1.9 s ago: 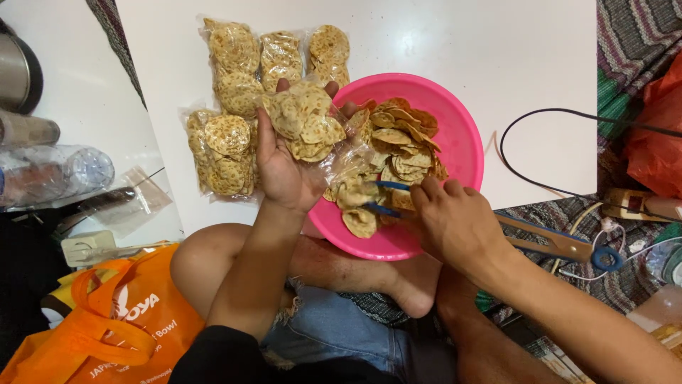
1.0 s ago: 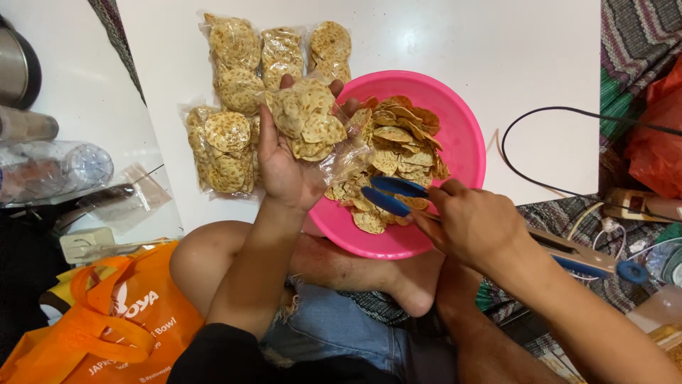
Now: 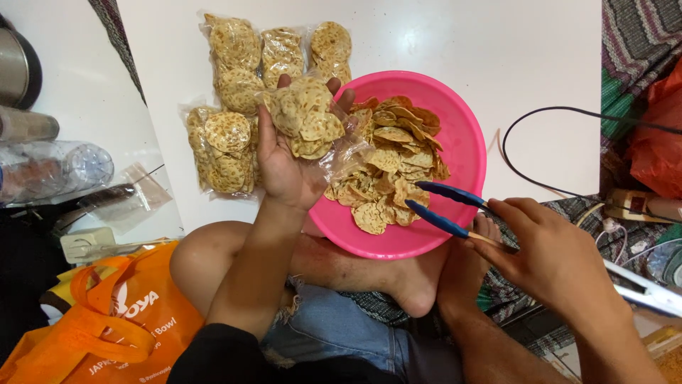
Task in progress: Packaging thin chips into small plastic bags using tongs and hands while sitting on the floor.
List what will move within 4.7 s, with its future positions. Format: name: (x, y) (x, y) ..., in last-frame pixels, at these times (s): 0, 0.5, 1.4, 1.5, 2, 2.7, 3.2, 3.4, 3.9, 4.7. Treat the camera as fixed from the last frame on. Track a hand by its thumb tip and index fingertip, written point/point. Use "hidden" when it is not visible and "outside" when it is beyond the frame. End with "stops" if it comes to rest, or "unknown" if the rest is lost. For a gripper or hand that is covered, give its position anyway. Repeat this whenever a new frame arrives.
blue-tipped metal tongs: (543, 253) (539, 235) (514, 252) (509, 255) (516, 241) (523, 201) (535, 188) (521, 182) (530, 199) (558, 209)
thin round chip: hidden hidden hidden hidden hidden (392, 158) (392, 158) (392, 158) (391, 165) (379, 196)
left hand: (262, 107)/(289, 72) (271, 107)/(297, 73) (261, 107)/(286, 69) (261, 107)/(287, 69) (252, 108)/(278, 69) (263, 106)/(288, 70) (267, 107)/(293, 73) (267, 108)/(297, 71) (252, 110)/(278, 70) (248, 108)/(275, 64)
right hand: (478, 246)/(497, 204) (468, 241)/(478, 183) (480, 244)/(466, 242) (472, 243)/(463, 258) (457, 229)/(459, 216) (495, 178)/(490, 199) (497, 177)/(517, 181) (465, 173)/(483, 178) (493, 200)/(498, 192) (485, 208)/(509, 167)

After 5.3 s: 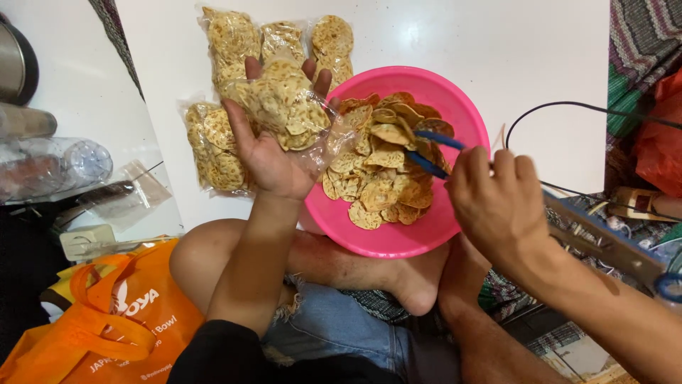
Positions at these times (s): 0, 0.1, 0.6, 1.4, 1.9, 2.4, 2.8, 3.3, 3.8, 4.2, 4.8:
blue-tipped metal tongs: (538, 211) (533, 222) (568, 206) (576, 209) (571, 191) (500, 264) (504, 256) (496, 238) (495, 230) (498, 227) (559, 244)
open clear plastic bag of chips: (293, 112) (291, 113) (293, 114) (295, 115) (291, 113) (320, 121) (330, 133) (361, 149) (375, 158) (376, 157) (301, 116)
thin round chip: hidden hidden (403, 150) (403, 150) (403, 150) (398, 181) (384, 226) (384, 198) (379, 183) (380, 177) hidden
left hand: (228, 102)/(253, 57) (227, 105)/(252, 60) (228, 105)/(253, 61) (231, 103)/(260, 54) (225, 105)/(253, 56) (262, 111)/(290, 68) (261, 117)/(311, 77) (304, 122)/(343, 96) (324, 134)/(392, 112) (325, 142)/(396, 118) (231, 114)/(268, 64)
right hand: (475, 166)/(480, 151) (462, 193)/(454, 171) (483, 197)/(522, 177) (519, 183)/(549, 188) (491, 175)/(506, 181) (478, 249)/(470, 227) (473, 253)/(488, 258) (476, 235)/(480, 246) (474, 223)/(480, 231) (475, 218)/(479, 221) (503, 220)/(531, 183)

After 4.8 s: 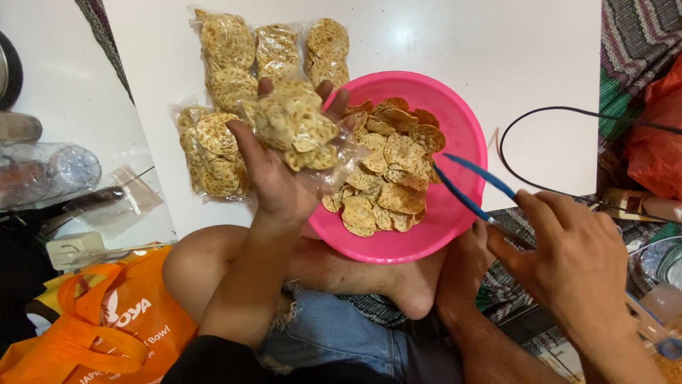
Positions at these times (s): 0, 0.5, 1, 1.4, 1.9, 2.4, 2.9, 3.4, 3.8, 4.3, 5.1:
blue-tipped metal tongs: (554, 256) (478, 235) (532, 248) (510, 254) (514, 229) (465, 267) (453, 274) (453, 270) (457, 263) (456, 265) (485, 266)
open clear plastic bag of chips: (302, 130) (320, 139) (323, 137) (322, 137) (320, 139) (336, 147) (351, 155) (358, 160) (372, 164) (363, 164) (387, 160)
thin round chip: hidden hidden (430, 142) (414, 144) (446, 118) (383, 206) (374, 208) (378, 200) (386, 185) (374, 181) (407, 171)
left hand: (232, 128)/(270, 79) (263, 130)/(294, 84) (264, 129)/(297, 83) (264, 129)/(297, 83) (258, 128)/(294, 87) (266, 143)/(311, 96) (286, 149)/(330, 100) (296, 153)/(337, 102) (334, 162)/(351, 112) (337, 152)/(369, 114) (380, 184)/(362, 109)
right hand: (499, 232)/(526, 196) (473, 225)/(459, 205) (516, 163)/(461, 203) (481, 185)/(450, 203) (515, 220)/(493, 196) (456, 270)/(437, 250) (447, 276)/(428, 257) (448, 271)/(429, 252) (452, 261)/(437, 245) (451, 264)/(437, 249) (493, 241)/(464, 260)

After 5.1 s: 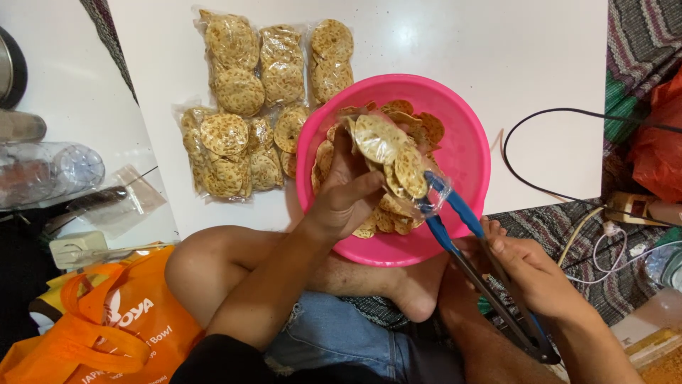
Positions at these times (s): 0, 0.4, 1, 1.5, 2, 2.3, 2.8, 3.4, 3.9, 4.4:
blue-tipped metal tongs: (487, 267) (485, 273) (495, 270) (487, 279) (489, 279) (509, 288) (541, 257) (553, 221) (545, 181) (555, 212)
open clear plastic bag of chips: (391, 160) (388, 165) (396, 150) (379, 154) (371, 157) (342, 158) (279, 132) (304, 142) stops
thin round chip: (410, 171) (399, 175) hidden hidden hidden (350, 167) (285, 137) (312, 148) (316, 152) (316, 153)
left hand: (384, 184)/(366, 107) (376, 163)/(362, 113) (371, 159)/(359, 103) (343, 137)/(354, 107) (319, 148)/(354, 112) (312, 152)/(336, 101) (212, 115)/(259, 77) (265, 126)/(292, 83) (270, 127)/(297, 84) (270, 126)/(300, 84)
right hand: (496, 241)/(466, 260) (490, 233)/(454, 253) (497, 224)/(470, 249) (498, 239)/(457, 258) (499, 257)/(467, 259) (500, 281)/(474, 258) (475, 266)/(482, 210) (478, 193)/(492, 160) (468, 206)/(472, 129) (482, 199)/(482, 181)

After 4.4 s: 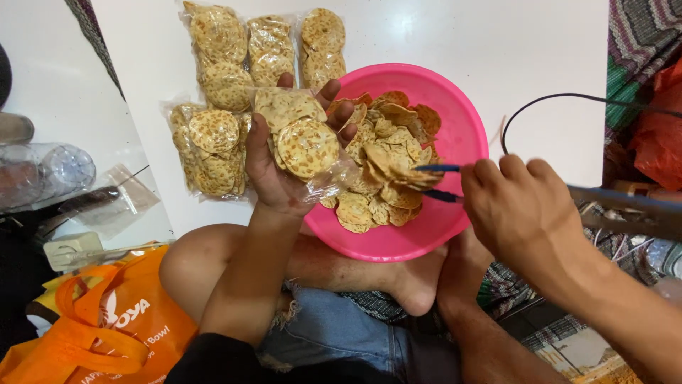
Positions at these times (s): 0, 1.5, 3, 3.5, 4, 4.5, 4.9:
blue-tipped metal tongs: (554, 203) (547, 192) (540, 179) (539, 169) (502, 255) (483, 270) (479, 263)
open clear plastic bag of chips: (300, 139) (305, 139) (305, 140) (303, 141) (326, 135) (350, 139) (361, 146)
thin round chip: (308, 147) (313, 148) (313, 148) (310, 152) (335, 144) (361, 147) (375, 158)
thin round chip: hidden hidden hidden hidden (414, 171) (382, 186) (388, 184)
left hand: (260, 121)/(290, 76) (268, 122)/(294, 77) (265, 119)/(295, 76) (268, 122)/(293, 78) (270, 121)/(303, 74) (313, 145)/(318, 84) (329, 157)/(338, 94)
right hand: (479, 191)/(480, 173) (471, 169)/(469, 144) (454, 152)/(459, 120) (462, 148)/(465, 130) (494, 257)/(478, 239) (474, 263)/(454, 249) (471, 257)/(457, 239)

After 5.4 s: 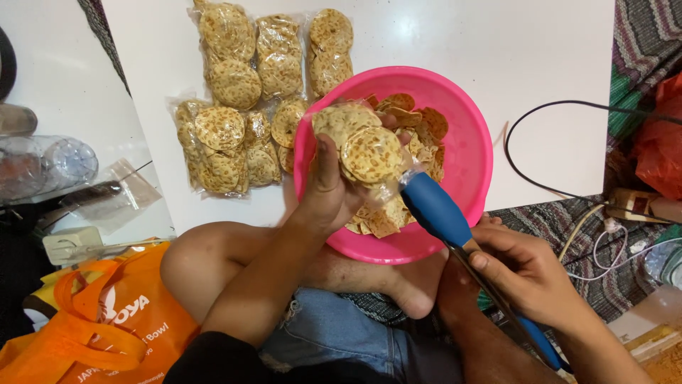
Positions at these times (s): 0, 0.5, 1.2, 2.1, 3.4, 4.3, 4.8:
blue-tipped metal tongs: (480, 267) (554, 254) (555, 205) (546, 239) (546, 248) (448, 144) (470, 156)
open clear plastic bag of chips: (362, 146) (338, 135) (343, 137) (358, 149) (358, 142) (324, 170) (396, 204)
thin round chip: (372, 155) (345, 144) (349, 148) (359, 158) (366, 150) (322, 180) (405, 209)
left hand: (323, 140)/(364, 105) (287, 125)/(334, 82) (289, 133)/(330, 83) (294, 126)/(383, 112) (316, 141)/(365, 103) (248, 187)/(313, 116) (347, 202)/(379, 147)
right hand: (475, 259)/(456, 246) (513, 255)/(503, 208) (490, 183)/(484, 154) (520, 254)/(522, 238) (515, 246)/(521, 235) (387, 164)/(471, 83) (449, 230)/(465, 218)

